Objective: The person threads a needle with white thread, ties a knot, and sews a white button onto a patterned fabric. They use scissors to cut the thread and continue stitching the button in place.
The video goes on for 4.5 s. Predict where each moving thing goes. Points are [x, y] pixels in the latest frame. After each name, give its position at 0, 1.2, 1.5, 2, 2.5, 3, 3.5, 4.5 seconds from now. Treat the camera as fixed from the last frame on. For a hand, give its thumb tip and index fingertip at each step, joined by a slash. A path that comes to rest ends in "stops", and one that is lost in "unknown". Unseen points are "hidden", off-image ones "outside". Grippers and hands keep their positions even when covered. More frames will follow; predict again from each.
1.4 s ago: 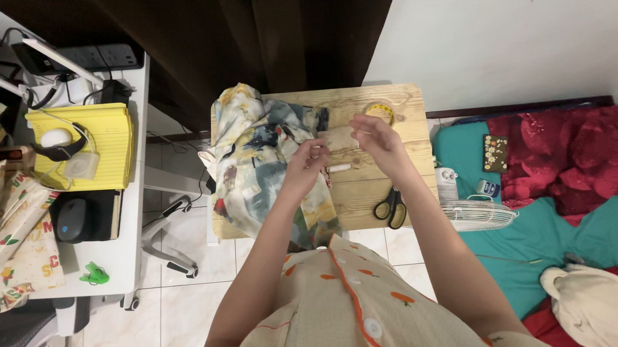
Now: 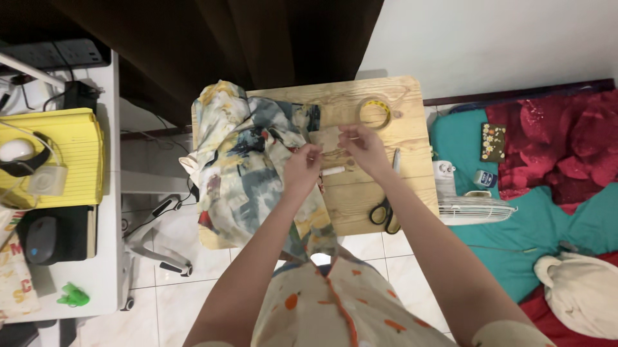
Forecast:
small clear plastic bag: [327, 139] [318, 127] [323, 132] stops
sewing needle: hidden hidden hidden [325, 136] [336, 143] [334, 155] [334, 145] [351, 144]
left hand: [319, 155]/[319, 151] [321, 158]/[327, 145] [320, 146]/[323, 139] [321, 142]/[317, 143] [328, 150]/[330, 151] [327, 160]/[330, 161] [324, 149]/[319, 150] [341, 145]/[338, 145]
right hand: [343, 140]/[341, 130] [327, 127]/[327, 123] [329, 124]/[330, 125] [329, 136]/[329, 137] [359, 129]/[343, 134] [339, 144]/[337, 147] [342, 147]/[342, 148] [364, 130]/[362, 133]

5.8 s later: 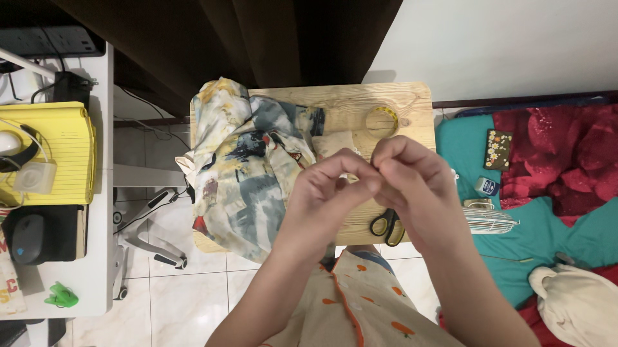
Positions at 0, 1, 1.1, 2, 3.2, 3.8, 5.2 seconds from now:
white thread spool: [339, 185] [339, 185] [339, 185] [343, 163] [337, 193] [332, 180] [332, 178]
left hand: [372, 185]/[374, 185] [332, 169]/[333, 163] [338, 175]/[333, 166] [338, 163]/[345, 161] [339, 196]/[337, 193] [326, 173]/[328, 172] [329, 189]/[324, 172]
right hand: [388, 163]/[382, 166] [372, 144]/[371, 144] [367, 150]/[367, 148] [364, 164]/[364, 161] [362, 180]/[370, 177] [360, 174]/[367, 172] [369, 183]/[378, 181]

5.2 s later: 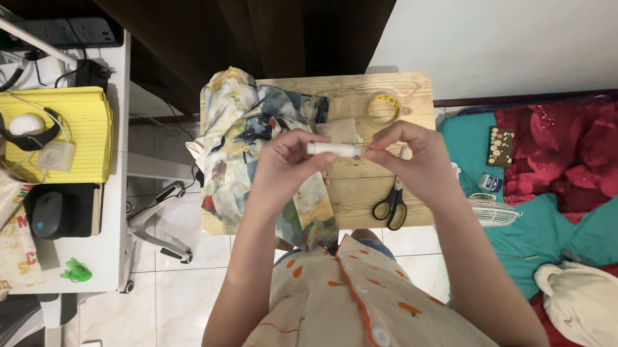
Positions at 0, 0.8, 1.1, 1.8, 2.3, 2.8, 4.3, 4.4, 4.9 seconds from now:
white thread spool: [334, 149] [338, 152] [346, 151] [345, 161] [344, 150] [343, 165] hidden hidden hidden
sewing needle: hidden hidden hidden hidden hidden hidden [387, 135] [385, 137] [372, 146]
left hand: [332, 159]/[327, 144] [339, 157]/[340, 150] [336, 154]/[335, 151] [325, 133]/[332, 136] [326, 141]/[328, 145] [337, 138]/[339, 138] [356, 132]/[354, 139] [354, 138]/[354, 140] [366, 151]/[363, 154]
right hand: [370, 155]/[378, 152] [357, 157]/[363, 155] [353, 157]/[363, 153] [363, 158]/[369, 156] [355, 154]/[360, 152] [350, 167]/[351, 165] [387, 140]/[396, 135] [388, 145]/[397, 136] [375, 149]/[384, 145]

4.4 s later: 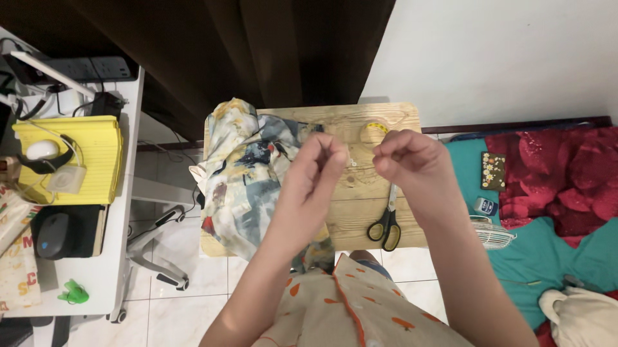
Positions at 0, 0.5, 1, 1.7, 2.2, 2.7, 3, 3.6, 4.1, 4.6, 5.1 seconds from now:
sewing needle: [373, 156] [360, 163] [352, 159] [365, 172] [368, 174] [367, 177] [368, 178] [369, 180] stops
left hand: [343, 156]/[343, 158] [353, 167]/[351, 170] [344, 158]/[341, 161] [355, 173]/[357, 170] [359, 179]/[360, 179] [360, 180]/[357, 180] stops
right hand: [375, 163]/[384, 155] [363, 166]/[370, 162] [358, 162]/[362, 157] [371, 181]/[379, 172] [373, 180]/[379, 173] [373, 184]/[377, 176] [372, 185]/[377, 176] [374, 187]/[379, 178] stops

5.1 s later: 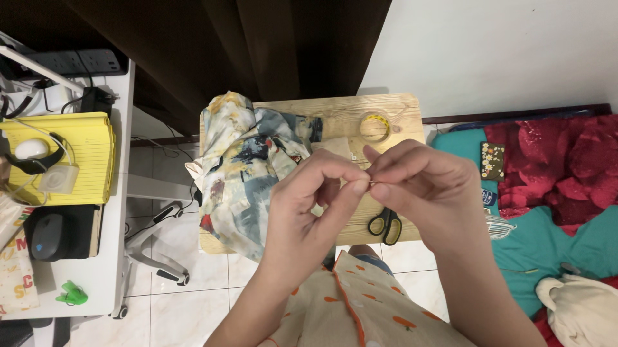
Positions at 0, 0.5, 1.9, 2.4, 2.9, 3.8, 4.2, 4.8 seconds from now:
sewing needle: [372, 183] [372, 183] [369, 182] [369, 181] [369, 182] [366, 179] [359, 178] hidden
left hand: [364, 185]/[360, 182] [363, 186]/[360, 182] [362, 186]/[360, 180] [362, 186]/[358, 181] [362, 184]/[359, 179] [359, 184]/[360, 179] [354, 181]/[353, 178] [322, 139]/[328, 142]
right hand: [376, 191]/[384, 181] [376, 190]/[384, 182] [375, 191]/[382, 184] [375, 192]/[382, 183] [374, 191]/[381, 181] [370, 188]/[376, 185] [365, 187]/[370, 186] [385, 148]/[387, 142]

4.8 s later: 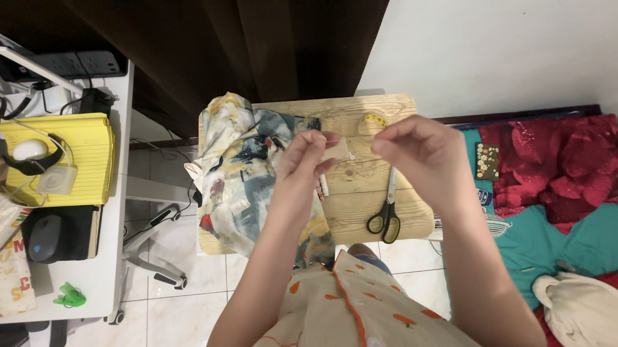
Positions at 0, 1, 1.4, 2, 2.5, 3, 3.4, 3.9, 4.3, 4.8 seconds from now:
left hand: [318, 139]/[325, 142] [333, 169]/[333, 169] [332, 167]/[337, 163] [327, 164]/[334, 159] [320, 165]/[318, 158] [324, 163]/[325, 160] [333, 163]/[338, 157] [322, 153]/[325, 154] [318, 161]/[319, 161] [324, 162]/[324, 163]
right hand: [381, 146]/[383, 141] [393, 109]/[391, 110] [420, 102]/[414, 106] [479, 92]/[467, 99] [534, 92]/[522, 103] [483, 104]/[477, 117] [446, 91]/[442, 102] [420, 118]/[420, 119] [366, 163]/[368, 167] [359, 171]/[362, 175]

